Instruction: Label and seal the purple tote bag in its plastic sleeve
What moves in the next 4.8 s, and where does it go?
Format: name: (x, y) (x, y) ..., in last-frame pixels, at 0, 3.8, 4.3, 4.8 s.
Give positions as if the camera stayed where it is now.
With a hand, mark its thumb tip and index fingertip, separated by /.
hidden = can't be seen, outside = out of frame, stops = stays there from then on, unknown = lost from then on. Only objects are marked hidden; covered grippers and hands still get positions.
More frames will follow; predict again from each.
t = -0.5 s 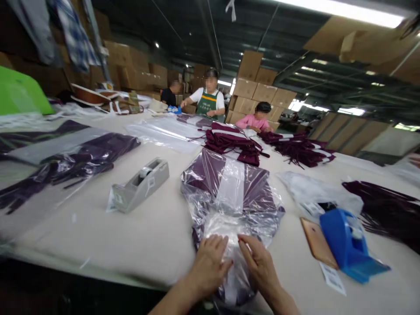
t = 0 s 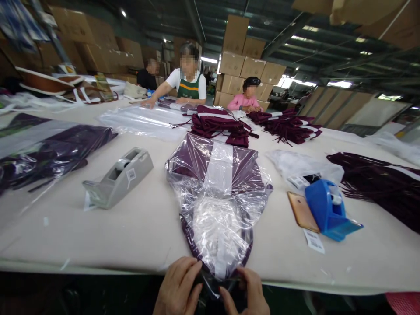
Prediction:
strip of clear tape: hidden (352, 239) (346, 241) (312, 253)
right hand: (225, 285)/(235, 269) (365, 239)/(359, 242) (350, 238)/(343, 243) (311, 254)/(309, 258)

